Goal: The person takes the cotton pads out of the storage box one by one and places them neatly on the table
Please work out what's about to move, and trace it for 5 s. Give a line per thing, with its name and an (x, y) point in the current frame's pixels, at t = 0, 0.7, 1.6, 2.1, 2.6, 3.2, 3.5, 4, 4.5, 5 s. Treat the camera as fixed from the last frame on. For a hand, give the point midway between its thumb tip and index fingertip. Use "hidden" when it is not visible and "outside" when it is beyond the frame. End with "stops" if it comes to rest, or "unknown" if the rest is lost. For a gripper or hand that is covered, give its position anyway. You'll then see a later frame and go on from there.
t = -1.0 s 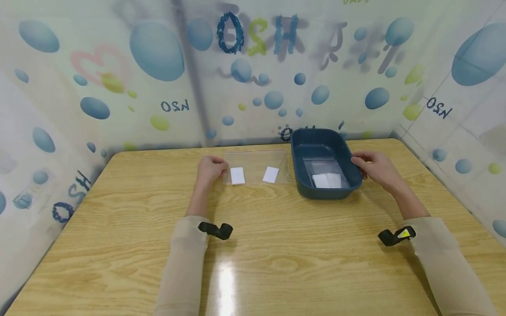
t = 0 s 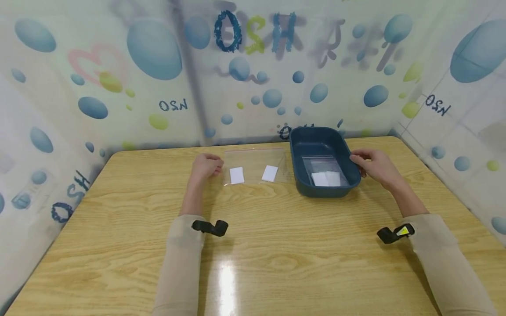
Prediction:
left hand: (217, 160) (222, 150) (243, 147) (260, 150) (270, 147) (287, 147) (294, 149) (305, 152) (312, 156) (311, 157)

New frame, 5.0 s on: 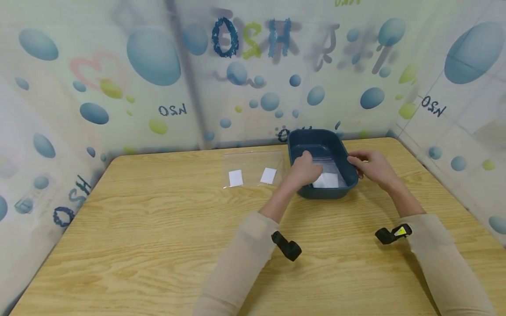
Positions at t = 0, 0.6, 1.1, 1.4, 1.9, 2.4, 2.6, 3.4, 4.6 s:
clear zip bag with cotton pad: (325, 174) (325, 174) (325, 174) (326, 173) (326, 172) (326, 169) (326, 168) (326, 164) (317, 162)
left hand: (308, 159) (309, 161) (307, 161) (305, 161) (313, 169) (311, 170) (309, 169) (316, 158) (308, 152)

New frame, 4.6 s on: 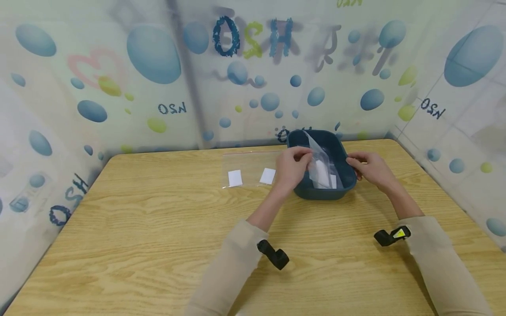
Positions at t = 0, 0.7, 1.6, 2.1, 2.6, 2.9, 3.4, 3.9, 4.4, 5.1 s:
clear zip bag with cotton pad: (319, 162) (304, 159) (284, 157) (269, 153) (255, 152) (246, 152) (232, 153) (220, 156) (213, 162) (207, 167)
left hand: (309, 153) (293, 150) (270, 145) (256, 141) (240, 139) (231, 139) (217, 141) (205, 144) (199, 149) (193, 155)

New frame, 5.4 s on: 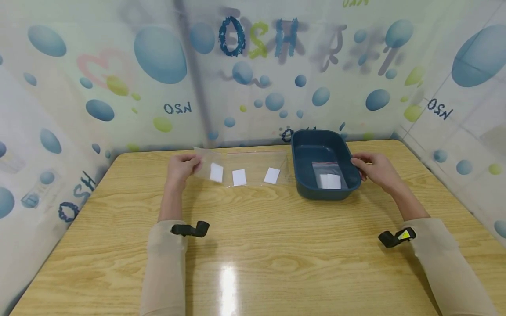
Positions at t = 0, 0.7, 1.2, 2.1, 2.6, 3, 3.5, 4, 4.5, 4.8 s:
left hand: (194, 157) (190, 162) (190, 167) (189, 165) (191, 158) (197, 152) (206, 145) (216, 140) (226, 137) (232, 138)

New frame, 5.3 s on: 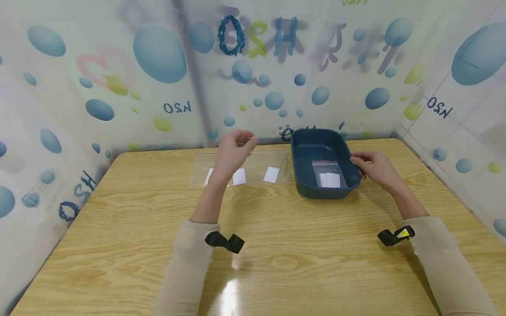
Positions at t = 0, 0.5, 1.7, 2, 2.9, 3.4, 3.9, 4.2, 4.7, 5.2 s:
left hand: (251, 138) (268, 144) (300, 153) (307, 155) (315, 160) (316, 163) (315, 170) stops

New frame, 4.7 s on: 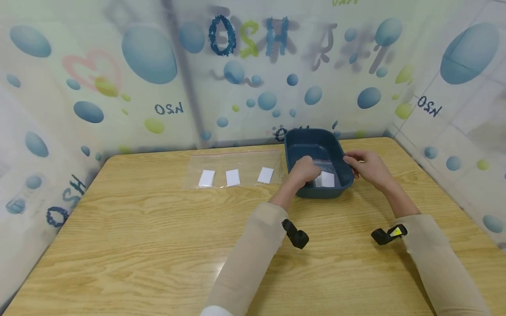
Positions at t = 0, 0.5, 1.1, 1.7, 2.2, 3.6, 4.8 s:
clear zip bag with cotton pad: (325, 174) (325, 172) (328, 168) (329, 163) (332, 159) (307, 158) (277, 153)
left hand: (310, 171) (310, 172) (314, 166) (318, 159) (318, 156) (291, 157) (260, 151)

